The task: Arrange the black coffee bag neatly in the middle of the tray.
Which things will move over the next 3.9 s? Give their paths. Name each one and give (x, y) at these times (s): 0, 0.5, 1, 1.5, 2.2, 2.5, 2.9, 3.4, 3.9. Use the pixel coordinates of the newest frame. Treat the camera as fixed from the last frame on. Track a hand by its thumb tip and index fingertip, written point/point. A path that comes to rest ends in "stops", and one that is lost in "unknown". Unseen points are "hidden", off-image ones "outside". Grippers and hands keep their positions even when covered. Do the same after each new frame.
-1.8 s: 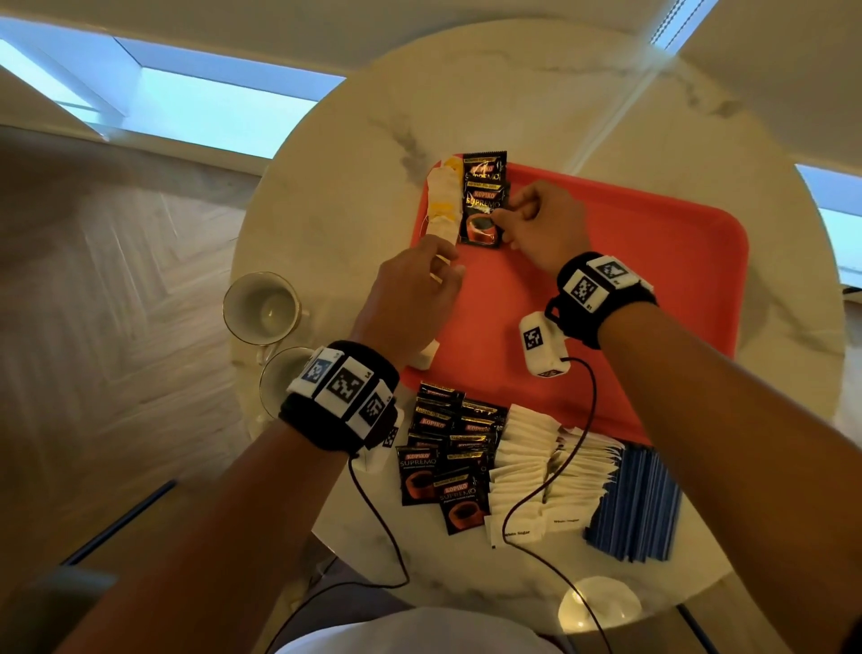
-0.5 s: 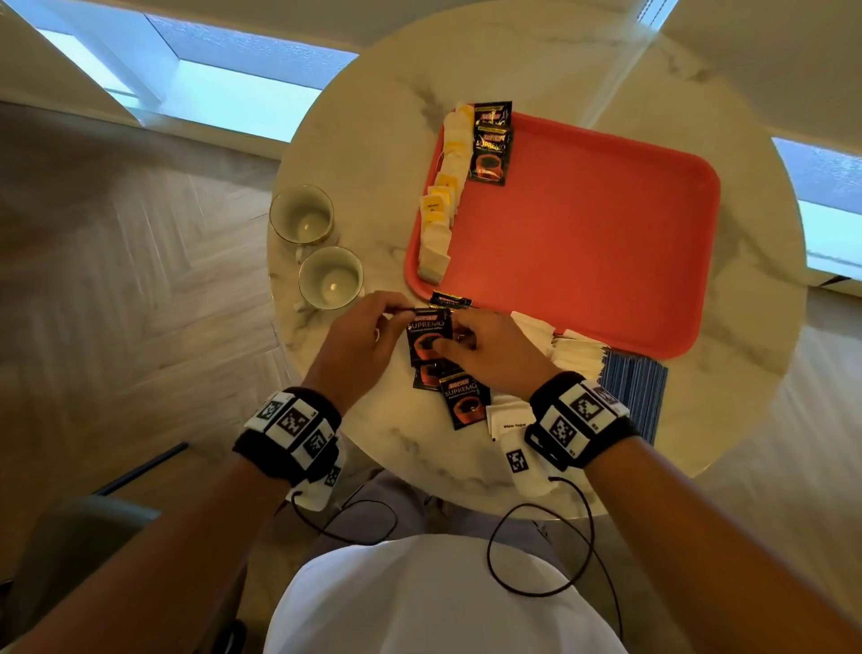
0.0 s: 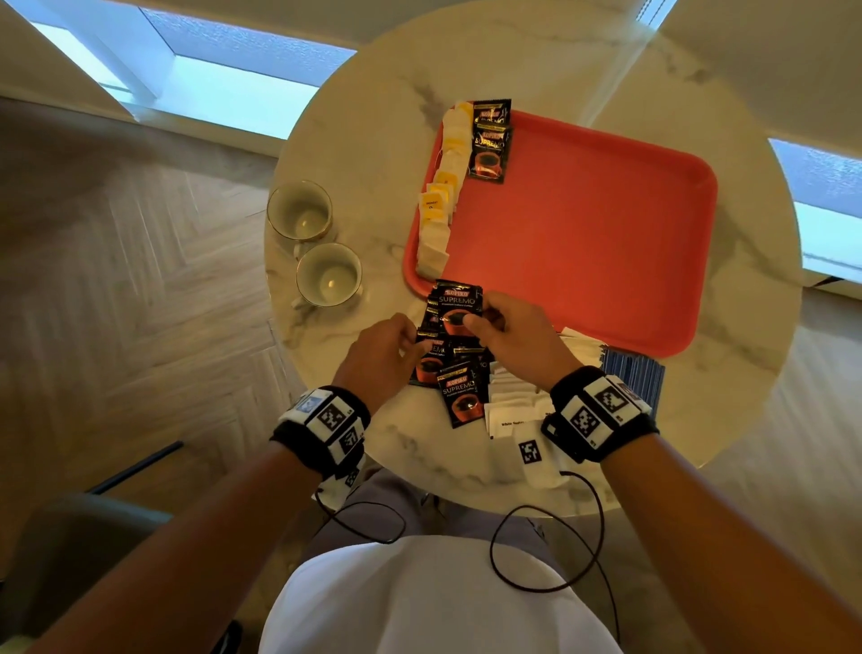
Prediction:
black coffee sachet: (459, 310) (498, 216) (491, 157) stops
black coffee sachet: (430, 361) (436, 289) (480, 193) (498, 166) (482, 199) (483, 191) stops
black coffee sachet: hidden (433, 345) (433, 345) (433, 345) (433, 345) (433, 345) (432, 340) (434, 304) (471, 289)
left hand: (428, 342)/(413, 342) (425, 279)/(414, 277) (464, 176)/(457, 170) (482, 139)/(476, 135) (456, 208)/(451, 200) (457, 271)/(447, 251) (434, 332)/(416, 314) (419, 292)/(411, 285) (438, 333)/(414, 334)
right hand: (468, 317)/(471, 318) (509, 227)/(506, 223) (506, 174)/(509, 173) (510, 167)/(507, 166) (495, 188)/(508, 188) (499, 202)/(502, 214) (475, 302)/(482, 314) (449, 305)/(452, 293) (482, 298)/(483, 298)

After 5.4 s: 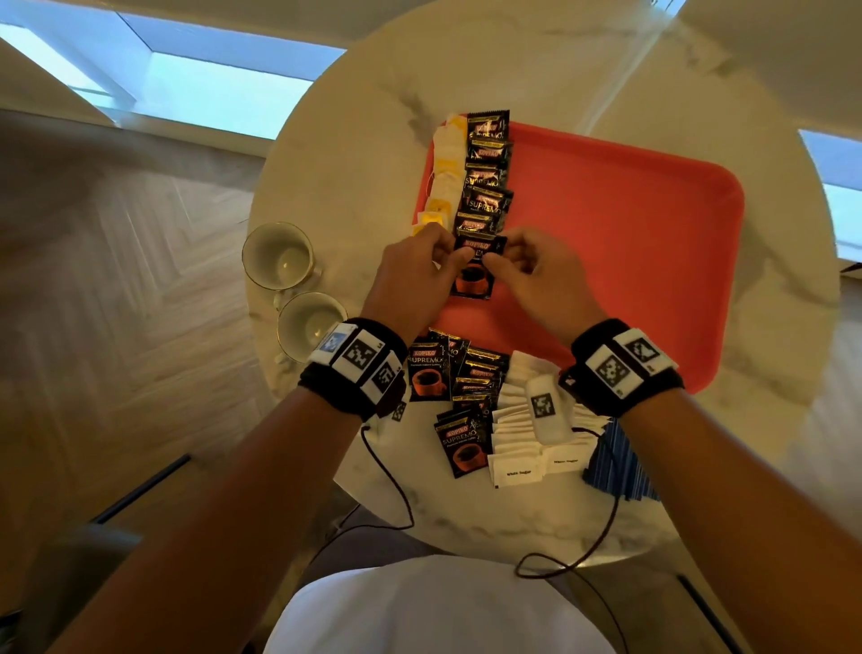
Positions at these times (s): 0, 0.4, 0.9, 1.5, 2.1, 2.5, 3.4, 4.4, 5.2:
black coffee sachet: (430, 371) (430, 371) (430, 371) (430, 371) (423, 359) (452, 327) (463, 284) (465, 260) (465, 260)
black coffee sachet: hidden hidden hidden hidden (453, 361) (438, 369) (440, 349) (459, 306) (462, 306)
left hand: (470, 247)/(454, 249) (465, 269)/(457, 256) (466, 277)/(472, 249) (446, 337)/(439, 322) (411, 359)/(399, 367) (422, 332)/(420, 345) (423, 340)/(420, 348) (413, 349)/(410, 346) (443, 418)/(430, 409)
right hand: (489, 255)/(490, 249) (478, 260)/(493, 255) (507, 216)/(510, 207) (503, 277)/(496, 277) (473, 330)/(467, 328) (468, 327)/(471, 329) (473, 284)/(488, 283) (464, 310)/(485, 285) (499, 378)/(504, 382)

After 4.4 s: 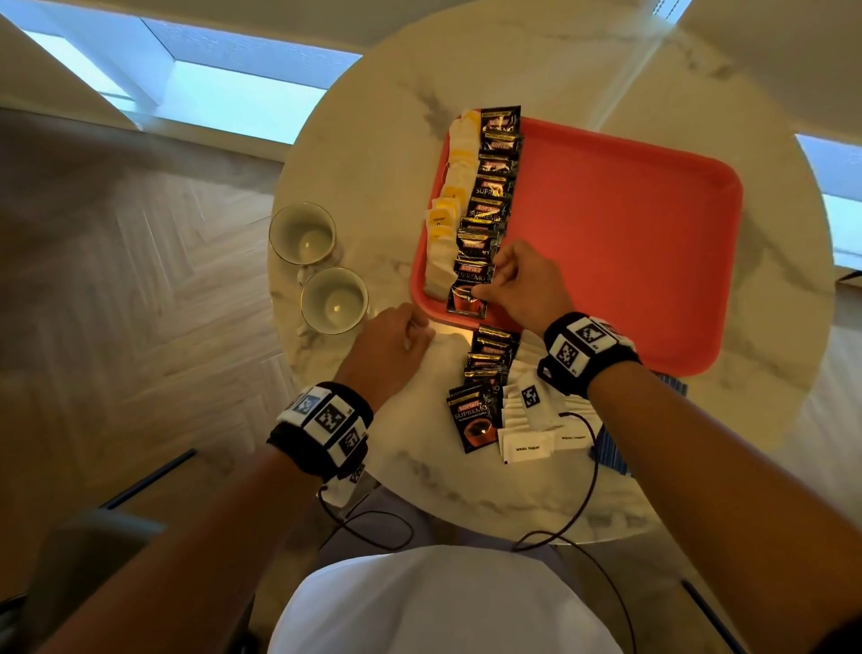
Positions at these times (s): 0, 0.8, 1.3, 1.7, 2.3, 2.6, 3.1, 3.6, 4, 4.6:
black coffee sachet: (474, 421) (468, 410) (476, 368) (485, 356) (547, 223) (558, 151) (541, 142) (541, 128) stops
black coffee sachet: hidden hidden (442, 388) (446, 394) (476, 278) (513, 216) (521, 205) (539, 178) (531, 184) (532, 166)
left hand: (426, 326)/(423, 325) (454, 393)/(442, 384) (438, 347)/(436, 342) (432, 385)/(425, 379) (474, 263)/(495, 239) (520, 184)/(525, 168) (524, 158)/(532, 144) (528, 155)/(533, 132) (516, 201)/(518, 183) (484, 288)/(481, 283)
right hand: (474, 292)/(495, 269) (509, 351)/(514, 356) (486, 364)/(501, 371) (495, 350)/(502, 355) (566, 218)/(562, 206) (574, 140)/(581, 140) (565, 119)/(572, 138) (561, 166)/(563, 162) (549, 162)/(561, 154) (563, 225)/(567, 225)

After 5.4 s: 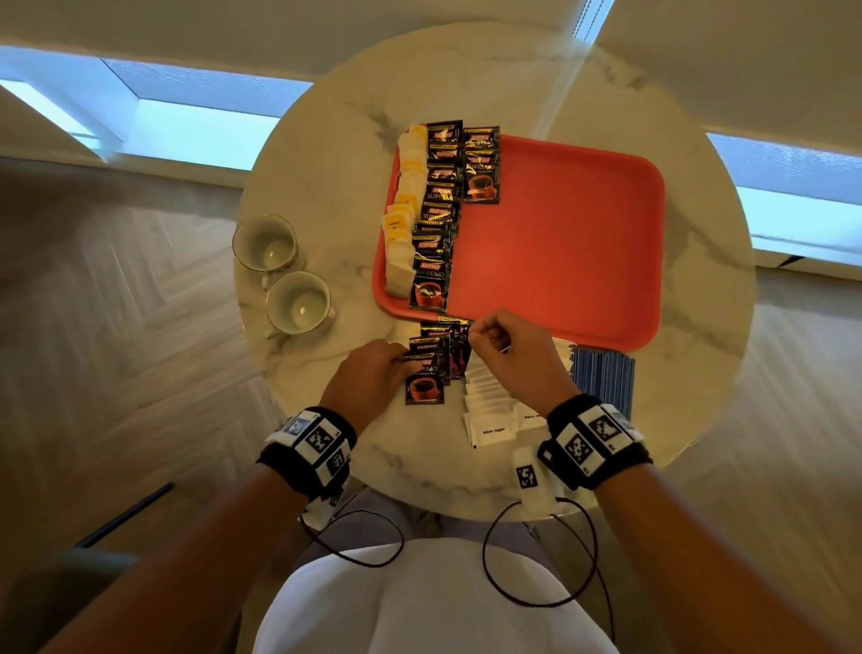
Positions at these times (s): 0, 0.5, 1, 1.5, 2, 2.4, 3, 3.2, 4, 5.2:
black coffee sachet: (424, 378) (436, 353) (461, 329) (501, 240) (485, 193) (479, 180) stops
black coffee sachet: hidden (431, 391) (429, 380) (449, 306) (472, 240) (482, 209) (482, 212) (479, 212) (479, 201) (479, 201)
black coffee sachet: hidden hidden hidden (437, 363) (437, 363) (437, 363) (437, 363) (437, 363) (437, 361) (494, 266)
black coffee sachet: hidden hidden hidden hidden (459, 341) (459, 341) (459, 341) (459, 341) (459, 341) (438, 324)
left hand: (417, 363)/(402, 369) (424, 343)/(409, 352) (423, 361)/(408, 365) (434, 290)/(423, 293) (459, 215)/(452, 219) (470, 187)/(462, 191) (458, 221)/(455, 221) (449, 239)/(445, 240) (434, 344)/(420, 351) (429, 318)/(417, 323)
right hand: (475, 335)/(475, 337) (449, 350)/(454, 344) (474, 328)/(472, 334) (512, 244)/(514, 242) (493, 192)/(503, 184) (517, 164)/(508, 186) (497, 208)/(503, 204) (495, 207)/(500, 206) (492, 306)/(493, 308) (510, 269)/(512, 273)

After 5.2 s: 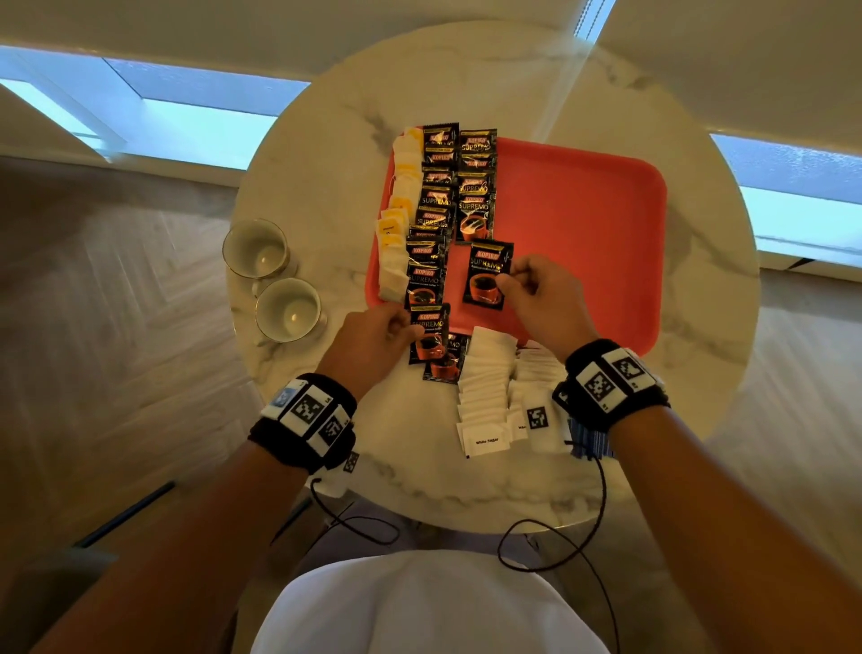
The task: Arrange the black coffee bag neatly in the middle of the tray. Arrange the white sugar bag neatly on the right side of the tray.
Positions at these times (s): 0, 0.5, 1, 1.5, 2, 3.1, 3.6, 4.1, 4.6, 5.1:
black coffee sachet: (488, 274) (473, 240) (470, 221) stops
black coffee sachet: (428, 333) (450, 290) (471, 247) (468, 259) (469, 245) stops
black coffee sachet: (447, 361) (447, 361) (447, 361) (447, 361) (448, 358) (470, 289) (460, 296) stops
left hand: (420, 326)/(408, 331) (439, 275)/(432, 277) (456, 227)/(449, 224) (432, 304)/(422, 311) (462, 363)/(422, 362) (440, 296)/(431, 296) (435, 311)/(429, 313) (484, 440)/(483, 423) (482, 456)/(481, 429) (486, 451)/(471, 422)
right hand: (503, 277)/(505, 281) (483, 240)/(490, 241) (482, 249)/(489, 241) (478, 258)/(491, 253) (498, 279)/(501, 284) (481, 279)/(480, 260) (475, 279)/(485, 262) (533, 364)/(531, 369) (523, 427)/(522, 431) (512, 426)/(508, 429)

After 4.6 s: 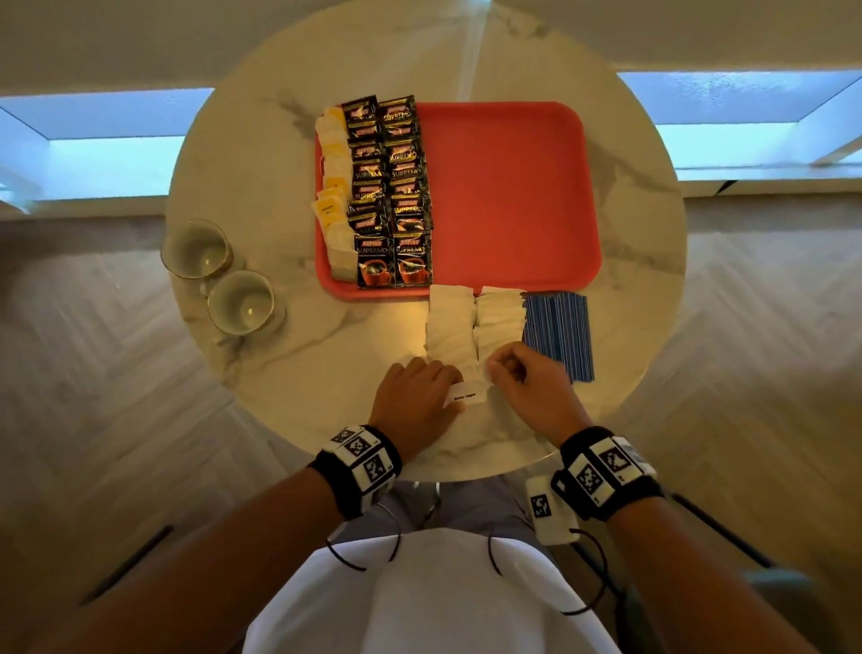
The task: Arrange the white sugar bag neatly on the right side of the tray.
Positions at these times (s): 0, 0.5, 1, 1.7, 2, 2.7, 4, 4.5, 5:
white sugar packet: (465, 392) (466, 374) (480, 352) (460, 151) (456, 112) (440, 109) (436, 100) stops
white sugar packet: hidden (461, 393) (462, 394) (424, 189) (427, 145) (437, 138) (439, 121) stops
left hand: (461, 403)/(456, 380) (463, 396)/(445, 373) (463, 399)/(449, 386) (408, 192)/(405, 191) (412, 146)/(410, 145) (423, 134)/(421, 132) (419, 140)/(415, 139) (442, 293)/(437, 289) (469, 404)/(451, 369)
right hand: (494, 366)/(493, 370) (481, 366)/(479, 370) (493, 348)/(493, 352) (477, 144)/(478, 148) (471, 99)/(474, 104) (452, 107)/(455, 96) (448, 113)/(460, 100) (482, 221)/(489, 233) (498, 338)/(503, 349)

